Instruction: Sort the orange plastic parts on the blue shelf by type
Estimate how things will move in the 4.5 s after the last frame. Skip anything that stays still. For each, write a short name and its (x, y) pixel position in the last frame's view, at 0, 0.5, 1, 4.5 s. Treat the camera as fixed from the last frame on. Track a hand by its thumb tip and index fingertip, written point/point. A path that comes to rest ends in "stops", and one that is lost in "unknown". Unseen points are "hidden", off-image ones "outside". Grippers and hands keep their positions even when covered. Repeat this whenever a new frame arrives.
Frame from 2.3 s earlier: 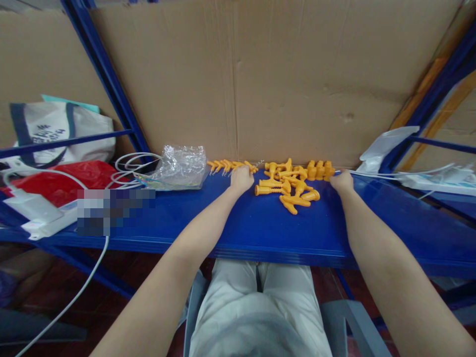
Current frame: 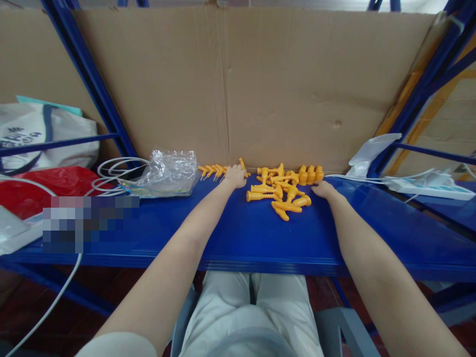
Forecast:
left hand: (246, 178)/(244, 174) (252, 179)/(251, 179) (248, 183)/(253, 178) (261, 178)/(258, 179)

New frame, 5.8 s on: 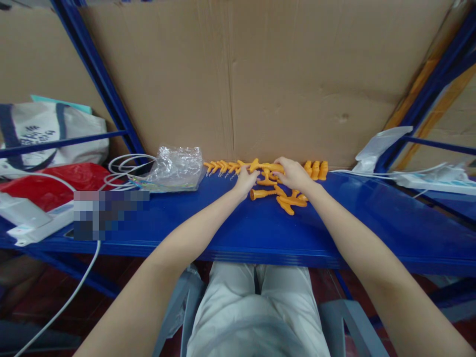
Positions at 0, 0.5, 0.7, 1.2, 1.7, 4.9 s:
orange plastic corkscrew sheath: (274, 168) (268, 169) (270, 171) (269, 176) (269, 177) (269, 172)
left hand: (259, 171)/(257, 165) (251, 176)/(251, 155) (250, 176)/(252, 159) (250, 175)/(256, 159) (248, 178)/(255, 159) (250, 179)/(249, 165)
right hand: (274, 172)/(271, 166) (272, 172)/(264, 168) (269, 175)/(265, 170) (260, 179)/(269, 186) (262, 179)/(263, 175) (270, 172)/(265, 169)

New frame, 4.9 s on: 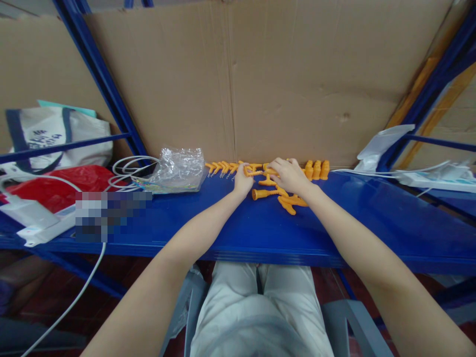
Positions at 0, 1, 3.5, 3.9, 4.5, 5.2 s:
orange T-handle corkscrew: (248, 171) (249, 170) (252, 157) (244, 162) (242, 166) (243, 167)
orange plastic corkscrew sheath: (271, 173) (313, 180) hidden (311, 175) stops
left hand: (251, 179)/(250, 165) (251, 179)/(250, 166) (248, 153)/(252, 157) (244, 169)/(246, 167) (248, 170)/(251, 170) (267, 185)/(265, 189)
right hand: (272, 173)/(266, 169) (307, 178)/(311, 178) unknown

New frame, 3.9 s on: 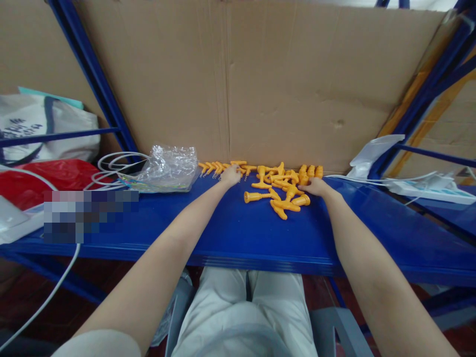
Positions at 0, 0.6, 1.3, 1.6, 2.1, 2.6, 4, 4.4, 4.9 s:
orange T-handle corkscrew: hidden hidden hidden hidden hidden hidden (271, 177) (273, 174) (283, 161)
left hand: (238, 171)/(241, 169) (242, 172)/(245, 172) (261, 188)/(258, 192) (265, 193)/(259, 197) (261, 189)/(263, 183) (261, 189)/(262, 191) (262, 193)/(266, 192) (264, 191)/(267, 183) (262, 183)/(267, 166)

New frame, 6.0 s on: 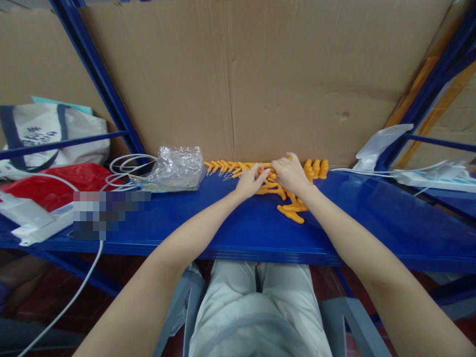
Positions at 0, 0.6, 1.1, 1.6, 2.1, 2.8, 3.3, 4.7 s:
orange T-handle corkscrew: (261, 172) (260, 173) (256, 169) (255, 170) (254, 169) (254, 171) (255, 170) (240, 159)
orange plastic corkscrew sheath: hidden (275, 172) (275, 172) (274, 171) (273, 171) (272, 172) (273, 172) (318, 176)
left hand: (268, 168)/(264, 174) (264, 181)/(262, 164) (254, 172)/(256, 159) (254, 173)/(255, 162) (255, 174)/(256, 166) (256, 174)/(256, 167) (256, 174)/(256, 166) (243, 168)/(248, 160)
right hand: (274, 171)/(270, 170) (276, 174)/(276, 171) (270, 174)/(269, 167) (270, 171)/(270, 167) (274, 174)/(269, 168) (272, 174)/(269, 170) (276, 174)/(271, 169) (320, 177)/(319, 174)

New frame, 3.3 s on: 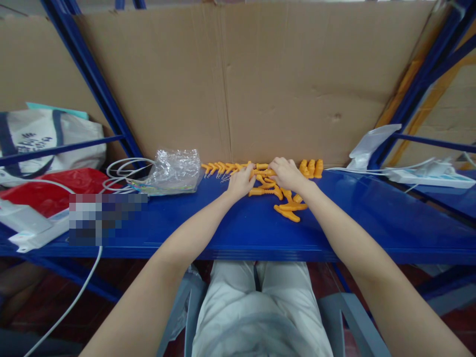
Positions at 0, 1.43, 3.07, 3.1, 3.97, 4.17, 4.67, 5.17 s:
orange T-handle corkscrew: (252, 172) (237, 161) (241, 164) (241, 164) (241, 164) (241, 164) hidden hidden
orange plastic corkscrew sheath: (269, 173) (314, 175) (313, 175) (313, 175) (313, 175) (312, 175) hidden hidden
orange corkscrew with sheath: hidden (257, 177) (257, 177) (257, 177) (261, 177) (260, 173) (256, 155) (263, 171)
left hand: (253, 175)/(254, 167) (240, 170)/(245, 162) unknown
right hand: (273, 175)/(268, 170) (315, 177)/(314, 174) (310, 179)/(309, 182) (310, 179)/(309, 183) (316, 177)/(311, 179) (316, 177)/(311, 179) (312, 162)/(308, 163) (268, 180)/(267, 171)

